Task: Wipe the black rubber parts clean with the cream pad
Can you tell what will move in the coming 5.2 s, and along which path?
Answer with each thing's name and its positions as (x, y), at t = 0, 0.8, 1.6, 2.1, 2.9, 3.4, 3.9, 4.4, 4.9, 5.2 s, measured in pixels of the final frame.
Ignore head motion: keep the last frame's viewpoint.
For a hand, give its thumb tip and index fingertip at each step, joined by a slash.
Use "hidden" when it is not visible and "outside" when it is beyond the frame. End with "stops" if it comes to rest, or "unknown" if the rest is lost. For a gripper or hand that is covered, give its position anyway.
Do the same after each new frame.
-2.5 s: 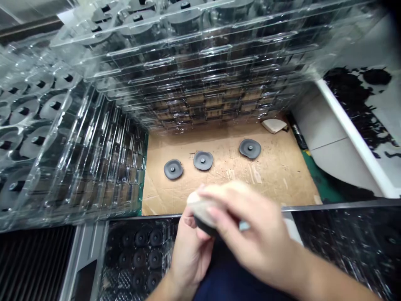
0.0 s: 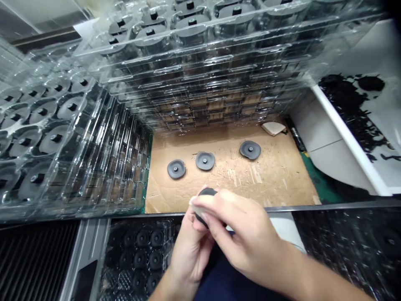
black rubber disc with metal stud: (206, 206) (221, 226) (225, 240) (228, 249) (221, 209) (218, 222) (222, 246) (214, 214) (208, 204) (215, 211)
cream wiping pad: (200, 210) (210, 205) hidden hidden (212, 227) (242, 232) (206, 223) (224, 195) (224, 195) (219, 198)
left hand: (206, 210)/(203, 187) (206, 232)/(220, 198) unknown
right hand: (218, 214)/(201, 209) (233, 202)/(210, 213) (217, 260)/(208, 248) (220, 229)/(205, 234) (226, 229)/(207, 230) (242, 224)/(227, 230) (224, 218)/(204, 226) (231, 196)/(221, 189) (228, 195)/(220, 189) (229, 202)/(216, 189)

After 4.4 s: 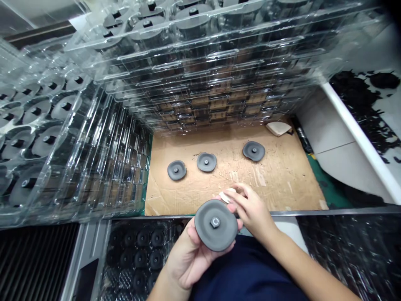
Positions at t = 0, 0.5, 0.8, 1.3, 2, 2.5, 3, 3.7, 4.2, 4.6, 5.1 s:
black rubber disc with metal stud: (216, 224) (209, 209) (216, 219) (209, 215) (208, 208) (203, 198) (202, 193) (203, 210) (206, 203) (203, 198) (218, 218)
cream wiping pad: (226, 198) (225, 199) (220, 206) (217, 248) (236, 212) (219, 218) (224, 209) (240, 252) (246, 229) (200, 220) (241, 220)
left hand: (195, 228)/(216, 206) (200, 207)/(207, 191) (212, 219)/(212, 192) (221, 221)/(207, 185) (215, 215)/(200, 179) (200, 202)/(191, 177) (192, 195)/(193, 178) (202, 217)/(199, 187) (195, 208)/(201, 187) (208, 211)/(201, 188) (219, 229)/(214, 192)
right hand: (232, 200)/(222, 192) (230, 200)/(221, 192) (232, 211)/(217, 196) (219, 235)/(197, 227) (238, 221)/(219, 211) (229, 204)/(213, 199) (229, 208)/(221, 206) (237, 244)/(226, 256) (245, 221)/(234, 223) (209, 220)/(191, 212) (244, 216)/(224, 214)

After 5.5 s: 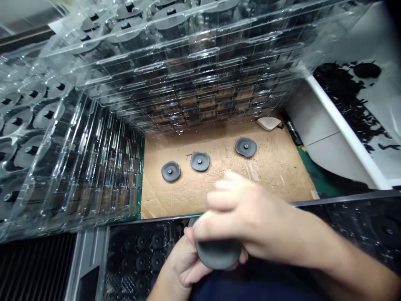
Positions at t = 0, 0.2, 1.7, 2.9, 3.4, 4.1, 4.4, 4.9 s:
black rubber disc with metal stud: (219, 231) (224, 238) (202, 221) (200, 229) (201, 232) (198, 220) (192, 209) (189, 231)
cream wiping pad: hidden hidden hidden (201, 205) (222, 180) (222, 210) (227, 201) (204, 258)
right hand: (209, 235)/(191, 246) (214, 216)/(201, 220) (210, 204)/(187, 209) (220, 221)/(199, 222) (225, 186)/(211, 183) (226, 217)/(204, 209) (228, 197)/(220, 195) (211, 252)/(191, 251)

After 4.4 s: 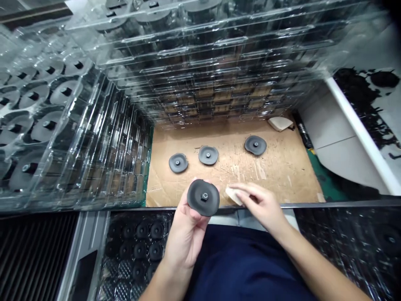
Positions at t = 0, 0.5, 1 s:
black rubber disc with metal stud: (204, 197) (202, 217) (203, 250)
cream wiping pad: (234, 195) (219, 243) (228, 185)
left hand: (200, 206)/(198, 180) (196, 229)/(200, 192) (170, 248)/(207, 220)
right hand: (236, 191)/(228, 188) (226, 238)/(206, 234) (238, 189)/(229, 180)

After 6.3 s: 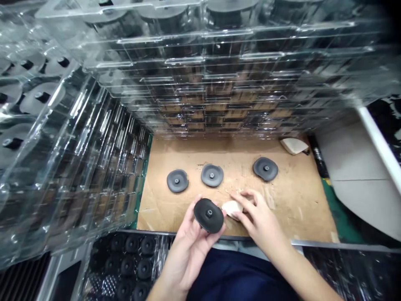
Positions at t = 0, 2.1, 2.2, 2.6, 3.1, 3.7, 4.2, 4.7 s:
black rubber disc with metal stud: (209, 215) hidden (229, 253) (221, 239) (219, 268) (245, 283) (265, 296) outside
cream wiping pad: (232, 209) hidden (234, 221) (238, 224) (247, 233) (269, 255) (299, 248) hidden
right hand: (236, 211)/(231, 198) (231, 286)/(207, 288) (237, 224)/(218, 221) (240, 223)/(230, 216) (249, 286)/(218, 266) (269, 241)/(240, 244) (291, 242)/(274, 226) outside

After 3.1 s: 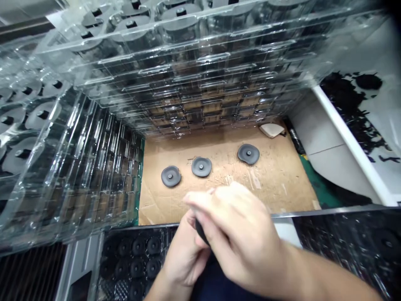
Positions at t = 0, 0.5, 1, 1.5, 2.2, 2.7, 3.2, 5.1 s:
black rubber disc with metal stud: (202, 231) (219, 235) (230, 237) (227, 259) (211, 221) (215, 226) (216, 238) (212, 233)
cream wiping pad: (220, 199) (217, 198) (261, 206) (218, 251) (210, 239) (247, 215) (226, 262) (198, 213)
left hand: (221, 228)/(213, 197) (224, 253)/(223, 205) (219, 257)/(231, 207) (229, 229)/(238, 214) (210, 251)/(205, 200) (209, 251)/(204, 201) (214, 253)/(213, 206) (200, 253)/(207, 209)
right hand: (214, 227)/(193, 221) (233, 199)/(212, 205) (262, 206)/(249, 196) (247, 261)/(217, 274) (234, 249)/(213, 242) (244, 220)/(228, 206) (236, 251)/(214, 250) (228, 214)/(202, 220)

